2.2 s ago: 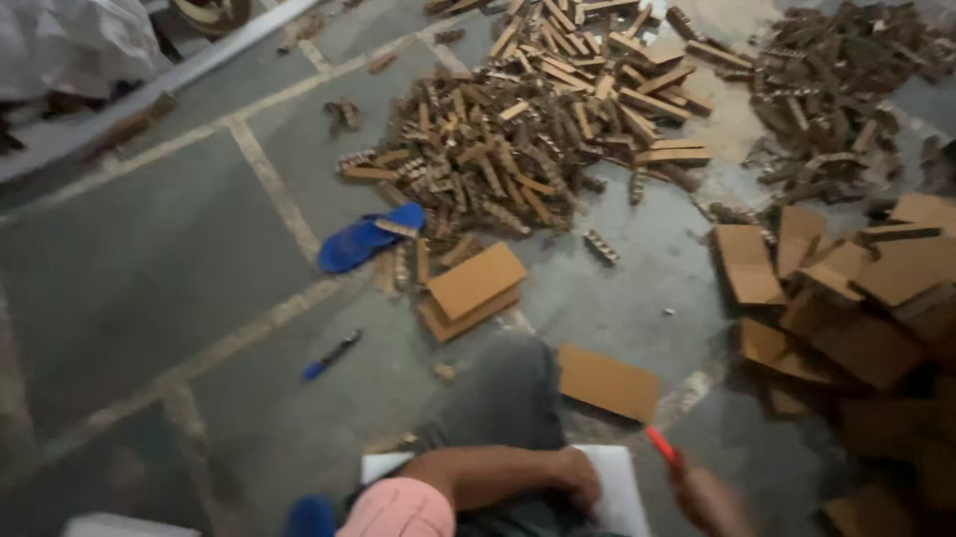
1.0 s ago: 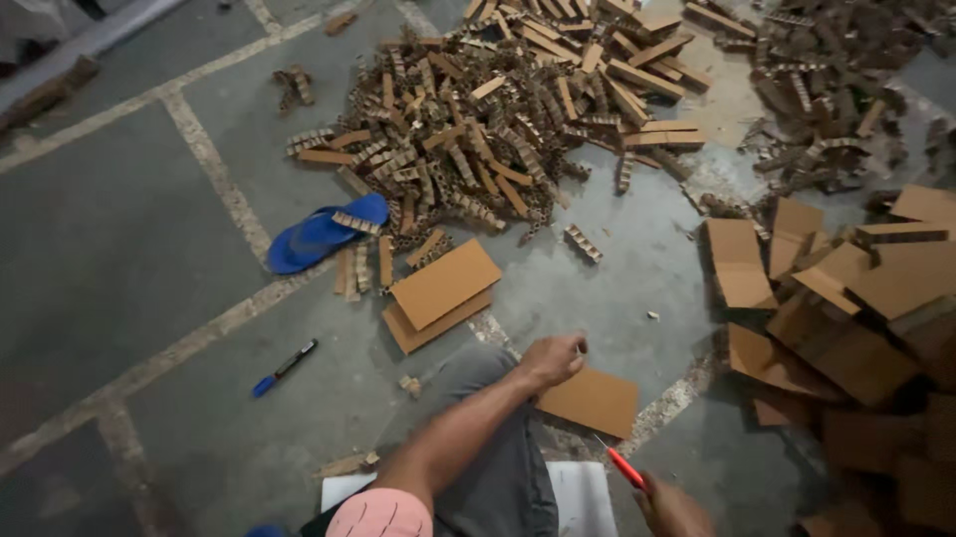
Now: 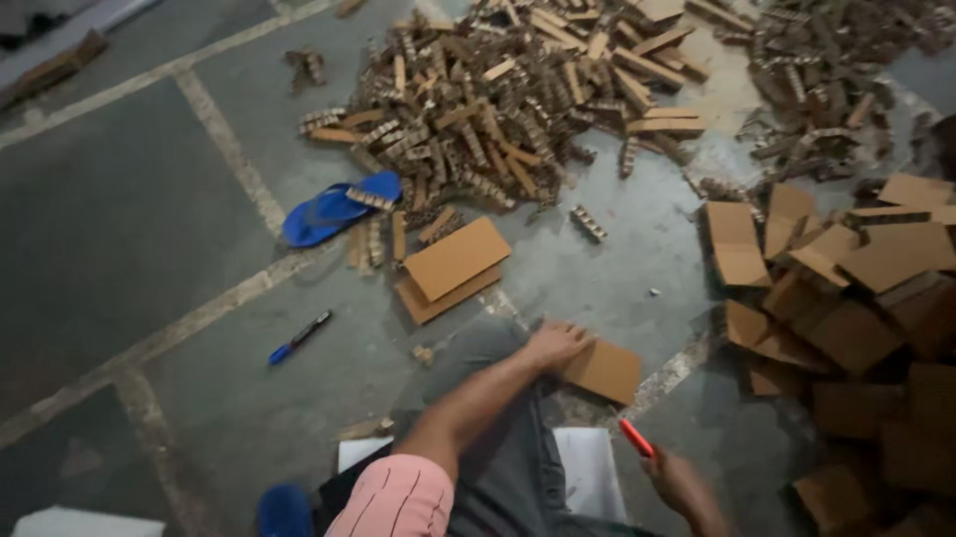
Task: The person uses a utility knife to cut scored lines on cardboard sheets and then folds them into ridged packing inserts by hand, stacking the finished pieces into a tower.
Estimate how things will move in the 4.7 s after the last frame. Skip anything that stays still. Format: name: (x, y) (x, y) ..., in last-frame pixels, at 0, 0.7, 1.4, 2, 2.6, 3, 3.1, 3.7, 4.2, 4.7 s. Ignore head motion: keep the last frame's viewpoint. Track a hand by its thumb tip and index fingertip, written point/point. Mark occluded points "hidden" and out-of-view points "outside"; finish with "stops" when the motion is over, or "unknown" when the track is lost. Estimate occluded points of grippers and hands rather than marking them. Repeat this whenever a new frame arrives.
red utility knife: (638, 439) (615, 377) (607, 347) (606, 344) (605, 337) (596, 402) (595, 429) (612, 458) stops
brown honeycomb cardboard piece: (597, 367) (602, 363) (600, 358) (601, 359) (602, 359) (601, 351) (603, 351) (636, 397) (643, 414) (634, 412)
left hand: (577, 355)/(595, 339) (578, 377)/(590, 339) (576, 375)/(592, 336) (576, 372)/(591, 336) (575, 369)/(590, 338) (576, 375)/(593, 331) (579, 377)/(594, 333) (616, 405)/(618, 375) (617, 427)/(625, 397) (628, 407)/(635, 388)
right hand: (641, 456)/(646, 450) (604, 410)/(625, 381) (598, 387)/(613, 355) (600, 383)/(614, 350) (599, 367)/(611, 345) (599, 438)/(603, 402) (598, 466)/(607, 430) (647, 397)/(656, 391) (681, 423)/(671, 410) (670, 418)/(667, 404)

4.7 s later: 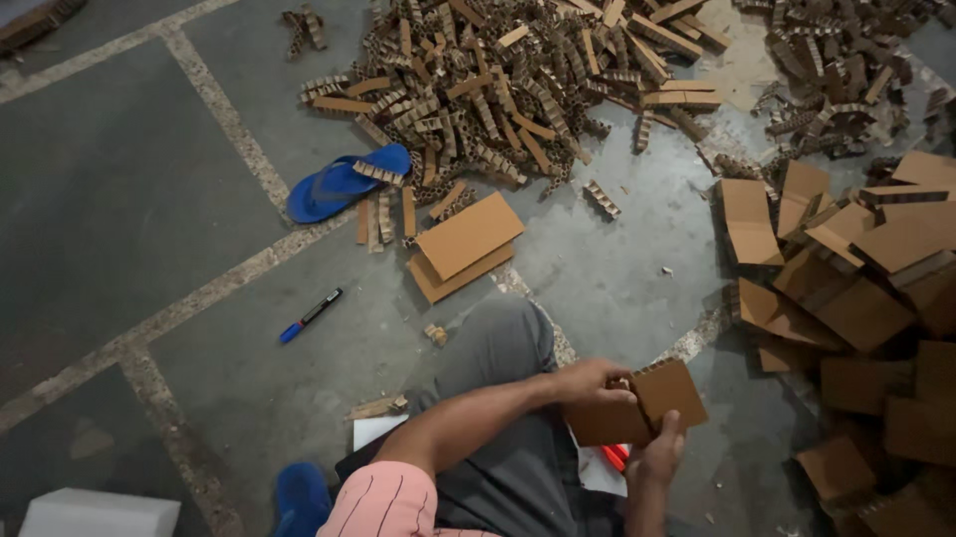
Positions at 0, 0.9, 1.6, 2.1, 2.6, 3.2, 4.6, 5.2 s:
red utility knife: (614, 455) (614, 455) (614, 455) (614, 455) (614, 455) (614, 455) (614, 455) (587, 423)
brown honeycomb cardboard piece: (638, 406) (647, 423) (662, 420) (657, 413) (654, 413) (651, 403) (898, 385) hidden
left hand: (632, 401)/(638, 382) (630, 429)/(630, 401) (629, 436)/(643, 418) (633, 427)/(646, 407) (641, 430)/(651, 406) (644, 421)/(647, 394) (619, 371)/(620, 360) (648, 288)/(658, 239)
right hand: (674, 412)/(670, 396) (657, 427)/(678, 421) (686, 421)/(673, 412) (644, 414)/(671, 407) (647, 417)/(667, 417) (736, 440)/(725, 443) (787, 412)/(788, 412) (588, 458)/(606, 436)

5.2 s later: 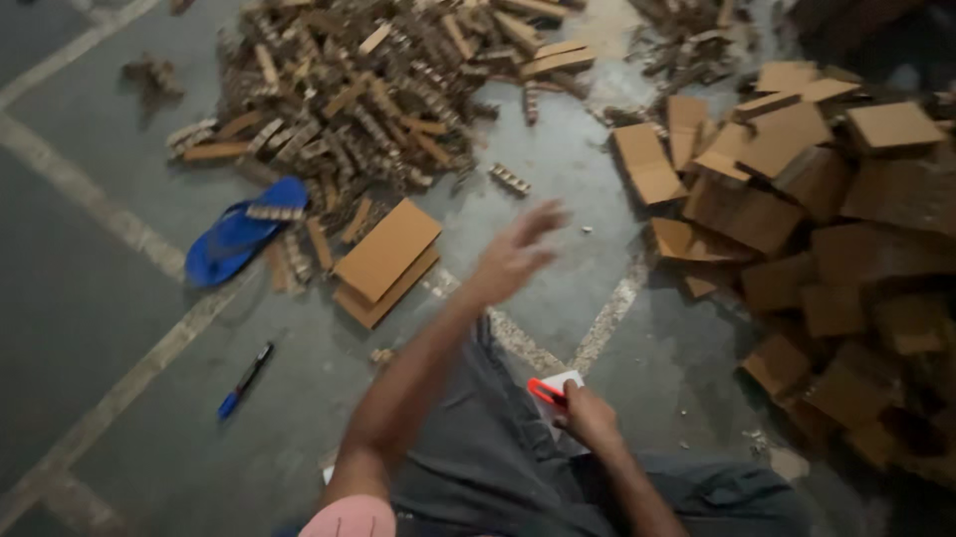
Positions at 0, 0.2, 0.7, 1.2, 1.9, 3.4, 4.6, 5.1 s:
red utility knife: (547, 392) (552, 392) (559, 393) (557, 384) (602, 346) (586, 358) (535, 277) (529, 272)
brown honeycomb cardboard piece: (387, 249) (387, 249) (387, 249) (399, 235) (534, 286) (549, 304) (538, 288) (537, 289)
left hand: (561, 251)/(560, 199) (846, 315)/(923, 183) (483, 257)/(450, 213) (407, 282)/(377, 239) (518, 311)/(516, 270) (536, 320)/(539, 283) stops
right hand: (558, 422)/(570, 397) (567, 415)/(575, 396) (573, 415)/(579, 403) (573, 403)/(577, 389) (600, 373)/(603, 369) (585, 373)/(588, 364) (550, 327)/(556, 294) (551, 315)/(552, 286)

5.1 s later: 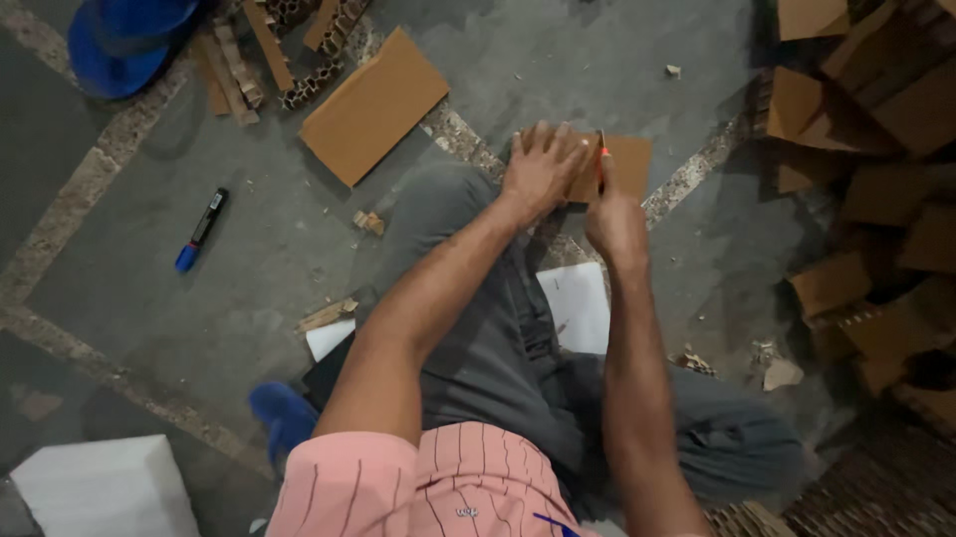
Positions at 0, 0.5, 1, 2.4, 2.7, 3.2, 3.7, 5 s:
red utility knife: (603, 164) (591, 274) (592, 343) stops
brown honeycomb cardboard piece: (596, 169) (593, 161) (632, 217) (634, 265) (640, 266) (629, 261) (629, 265) (625, 274)
left hand: (565, 189)/(584, 140) (568, 181)/(590, 129) (610, 240)/(603, 203) (607, 299)/(636, 281) (620, 289)/(642, 258) (614, 285)/(633, 258) (620, 285)/(638, 261) (603, 286)/(626, 262)
right hand: (598, 191)/(609, 150) (584, 282)/(590, 249) (634, 248)/(644, 233) (664, 250)/(645, 234) (641, 275)/(657, 263) (641, 264)/(644, 257) (645, 256)/(641, 260) (671, 253)/(655, 248)

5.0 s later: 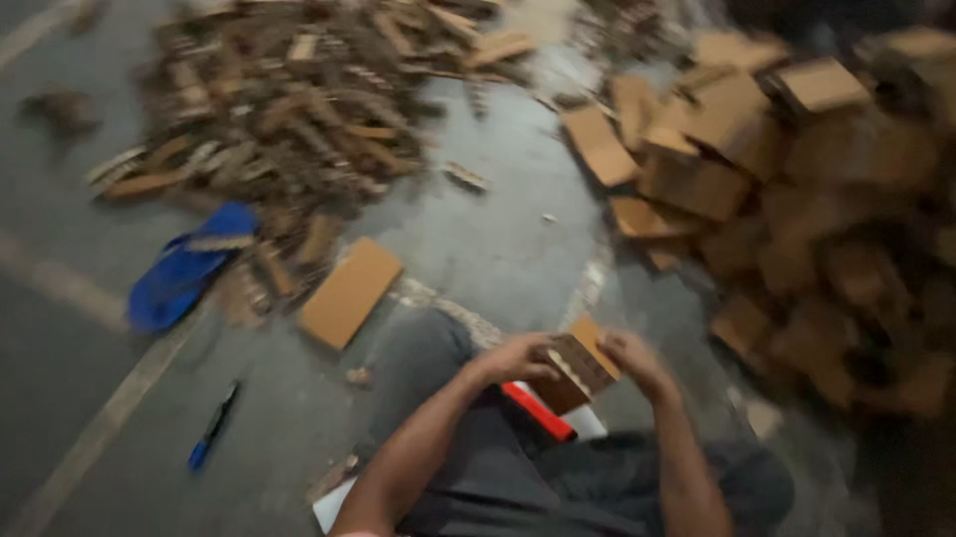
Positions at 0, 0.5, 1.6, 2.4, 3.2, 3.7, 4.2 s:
red utility knife: (538, 410) (538, 410) (554, 367) (527, 302) (511, 279) (501, 270) (532, 363)
brown honeycomb cardboard piece: (350, 292) (350, 292) (424, 232) (518, 291) stops
left hand: (553, 377)/(565, 353) (547, 324)/(535, 293) (442, 274)/(408, 227) (506, 324)/(505, 279) (510, 317)/(511, 280) stops
right hand: (599, 338)/(590, 341) (678, 268)/(678, 255) (559, 373)/(564, 361) (534, 341)/(540, 304) (527, 320)/(530, 286) (519, 300)/(519, 273) (554, 400)/(549, 363)

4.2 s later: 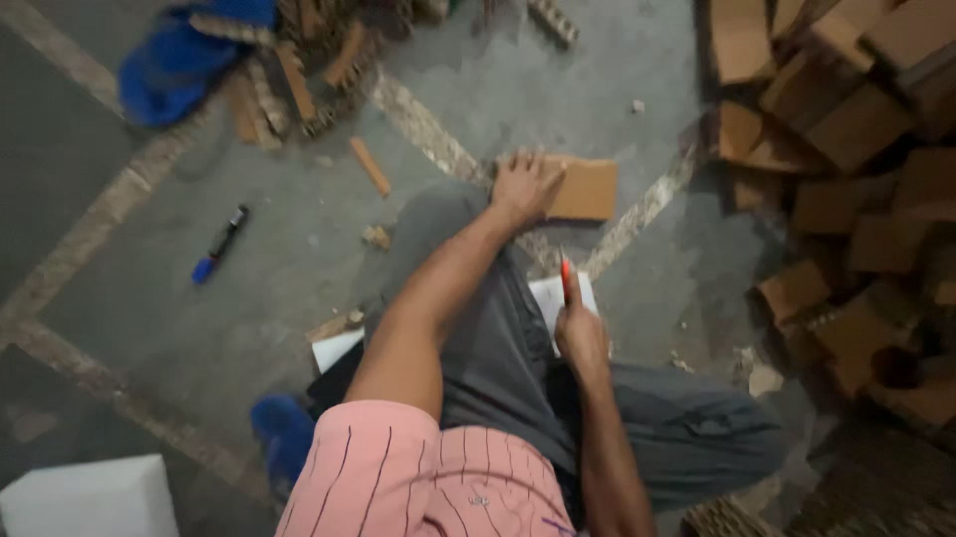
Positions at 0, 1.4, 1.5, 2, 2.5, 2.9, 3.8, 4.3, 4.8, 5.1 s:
red utility knife: (568, 282) (569, 321) stops
brown honeycomb cardboard piece: (568, 188) (613, 257) (611, 257) (609, 262) (605, 261) (599, 273) (593, 225) (591, 270) hidden hidden
left hand: (550, 203)/(565, 167) (602, 267)/(614, 231) (600, 270)/(610, 236) (582, 282)/(603, 260) (596, 285)/(597, 256) (588, 278)/(601, 255) (577, 239)/(593, 205) (543, 257)/(551, 238) (592, 218)/(612, 183) (813, 455)/(888, 446)
right hand: (569, 312)/(575, 272) (649, 264)/(642, 243) (654, 262)/(643, 243) (644, 256)/(630, 239) (605, 267)/(621, 259) (608, 260)/(616, 261) (680, 176)/(697, 157) (641, 256)/(635, 246) outside outside

